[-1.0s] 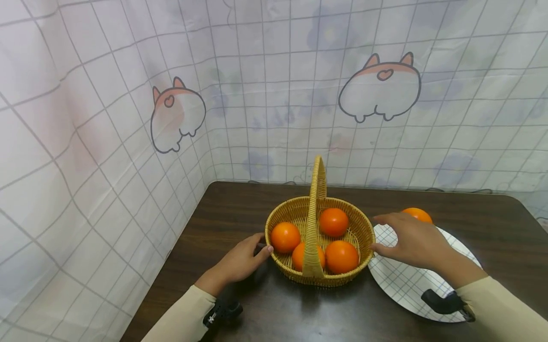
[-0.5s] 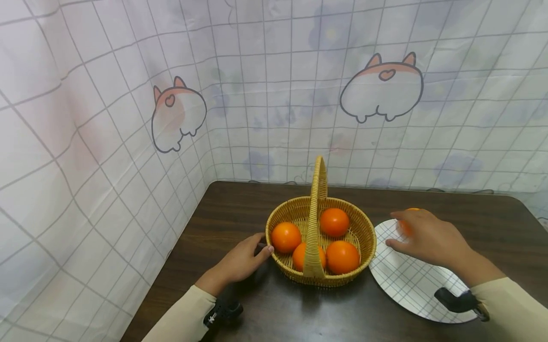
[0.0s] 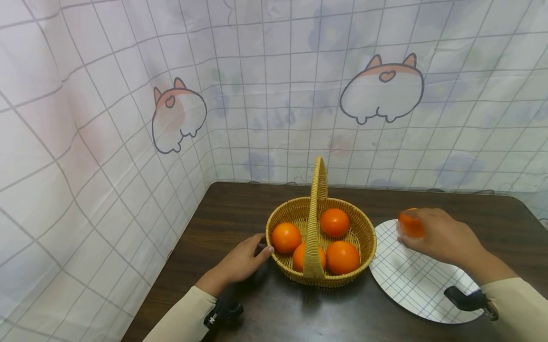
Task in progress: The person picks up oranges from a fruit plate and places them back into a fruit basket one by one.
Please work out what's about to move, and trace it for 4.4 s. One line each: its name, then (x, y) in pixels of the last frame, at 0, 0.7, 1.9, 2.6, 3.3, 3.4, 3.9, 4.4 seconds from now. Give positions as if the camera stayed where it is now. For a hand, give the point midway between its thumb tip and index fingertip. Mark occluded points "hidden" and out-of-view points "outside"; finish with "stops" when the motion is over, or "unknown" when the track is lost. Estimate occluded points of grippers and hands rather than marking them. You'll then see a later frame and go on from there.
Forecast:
orange: (414, 223) (416, 222) (415, 223) (406, 217) (393, 214) (388, 214) (372, 217) (353, 231)
right hand: (394, 224) (409, 220) (410, 221) (401, 216) (388, 213) (385, 212) (370, 214) (362, 217)

